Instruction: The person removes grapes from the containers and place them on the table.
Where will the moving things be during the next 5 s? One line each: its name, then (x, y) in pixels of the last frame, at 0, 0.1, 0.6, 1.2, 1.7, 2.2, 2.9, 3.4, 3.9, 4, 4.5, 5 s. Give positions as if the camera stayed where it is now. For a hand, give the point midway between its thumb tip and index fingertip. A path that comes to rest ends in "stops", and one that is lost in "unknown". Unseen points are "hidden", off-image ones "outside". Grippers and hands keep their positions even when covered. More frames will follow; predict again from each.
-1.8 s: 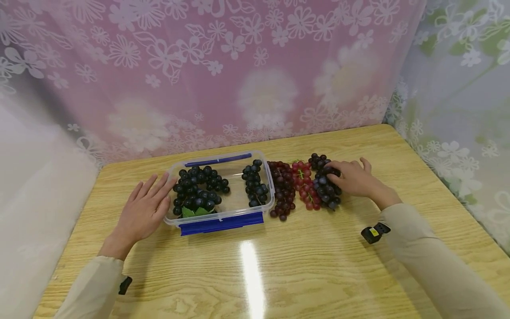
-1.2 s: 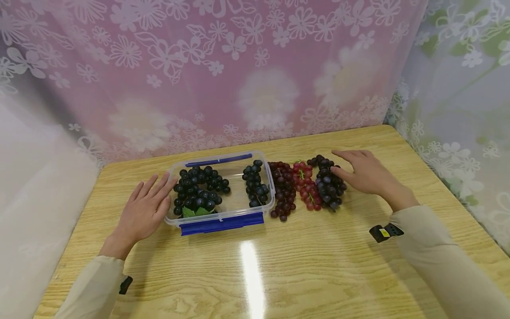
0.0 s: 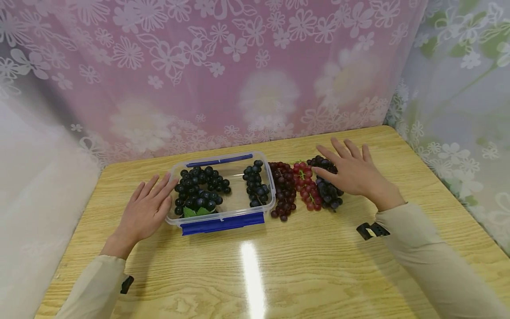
small black grape bunch: (256, 184) (256, 184) (256, 184) (256, 184) (256, 184) (256, 184) (256, 184) (248, 178) (243, 177) (243, 177) (242, 177) (237, 179)
right hand: (320, 158) (318, 157) (301, 154) (280, 155) (260, 160) (246, 168) (247, 175) (249, 185) (243, 186) stops

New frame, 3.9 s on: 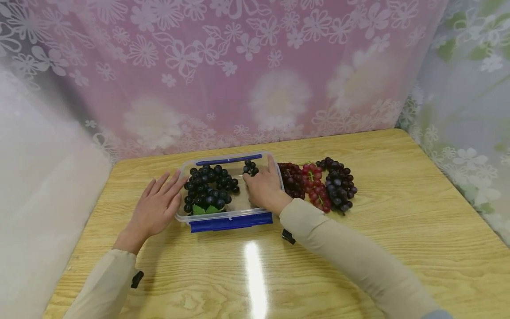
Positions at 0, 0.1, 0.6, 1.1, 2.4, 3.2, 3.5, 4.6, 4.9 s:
small black grape bunch: (253, 177) (253, 178) (253, 177) (247, 179) (305, 154) (380, 161) (373, 178) (370, 186) (370, 186)
right hand: (252, 186) (252, 186) (251, 187) (250, 187) (295, 147) (367, 156) (364, 172) (361, 167) (360, 161)

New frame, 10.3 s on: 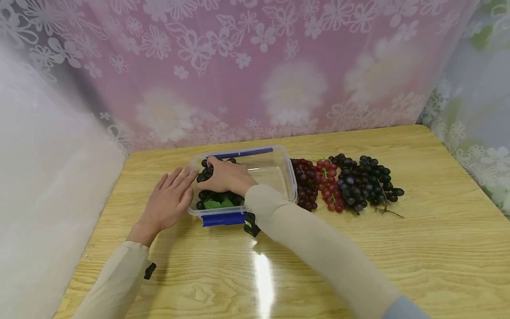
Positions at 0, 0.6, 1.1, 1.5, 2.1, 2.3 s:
large black grape bunch with green leaves: (218, 184) (226, 177) (228, 171) (238, 159) (286, 135) (312, 127)
right hand: (209, 174) (219, 161) (220, 150) (233, 138) (284, 112) (307, 104)

